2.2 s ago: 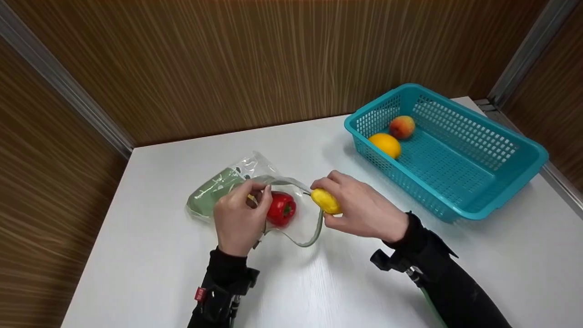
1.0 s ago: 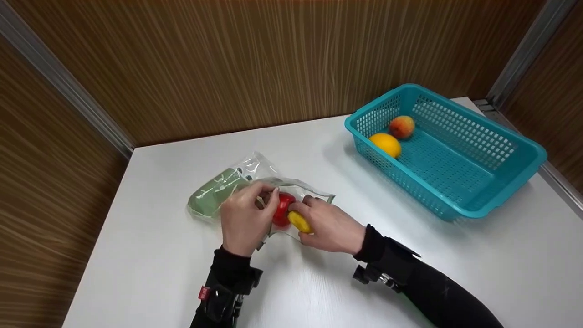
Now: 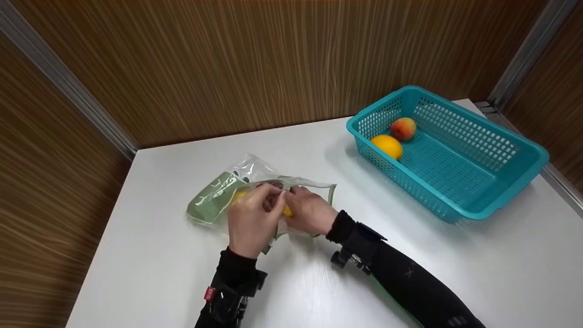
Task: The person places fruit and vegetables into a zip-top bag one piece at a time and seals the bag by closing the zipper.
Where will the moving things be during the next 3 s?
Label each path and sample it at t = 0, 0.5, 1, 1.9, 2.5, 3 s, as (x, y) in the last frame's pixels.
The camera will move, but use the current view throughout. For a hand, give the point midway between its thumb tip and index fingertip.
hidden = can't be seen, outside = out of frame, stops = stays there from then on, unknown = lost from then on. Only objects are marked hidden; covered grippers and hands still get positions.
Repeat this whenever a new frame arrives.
right hand: (289, 204) (292, 202) (307, 211) (344, 199) (381, 179) (410, 136)

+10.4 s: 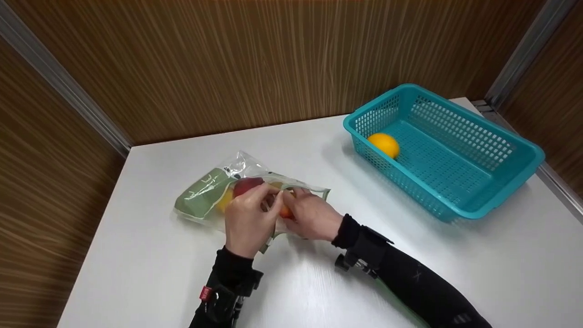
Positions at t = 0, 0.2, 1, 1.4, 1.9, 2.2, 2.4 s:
right hand: (288, 206) (290, 205) (313, 215) (329, 205) (358, 190) (386, 167) (399, 150)

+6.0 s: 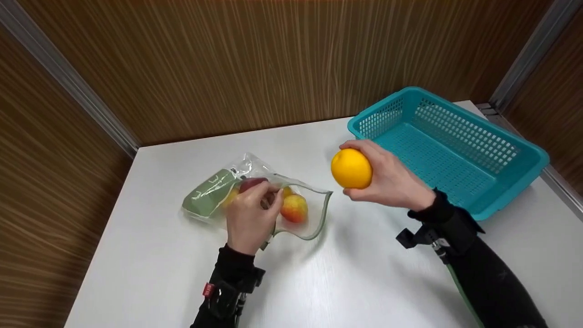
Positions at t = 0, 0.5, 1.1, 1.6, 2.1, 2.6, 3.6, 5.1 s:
orange: hidden (341, 194) (328, 217) (317, 222) (307, 215) (302, 209) (287, 209) (292, 213)

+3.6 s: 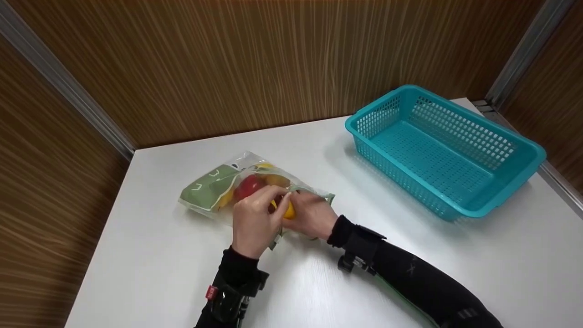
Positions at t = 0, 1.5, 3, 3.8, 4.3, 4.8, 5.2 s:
clear zip-top bag with green print: (253, 192) (255, 193) (276, 194) (287, 186) (287, 181) (294, 183) (295, 188)
left hand: (295, 192) (285, 187) (304, 198) (297, 215) (255, 174) (265, 176) (288, 188)
right hand: (283, 205) (333, 185) (344, 170) (360, 159) (367, 162) (355, 172) (327, 190)

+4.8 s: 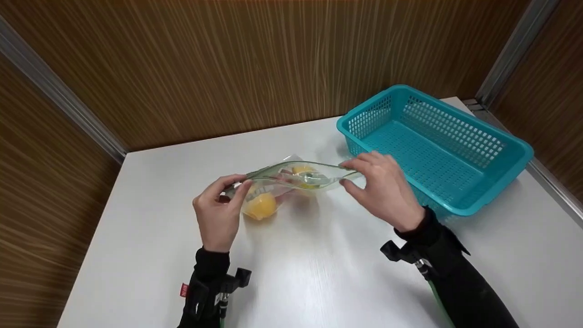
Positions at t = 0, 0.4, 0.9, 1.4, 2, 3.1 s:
left hand: (255, 178) (278, 190) (274, 187) (293, 195) (299, 201) (247, 179)
right hand: (346, 173) (318, 191) (320, 188) (308, 198) (306, 202) (313, 196)

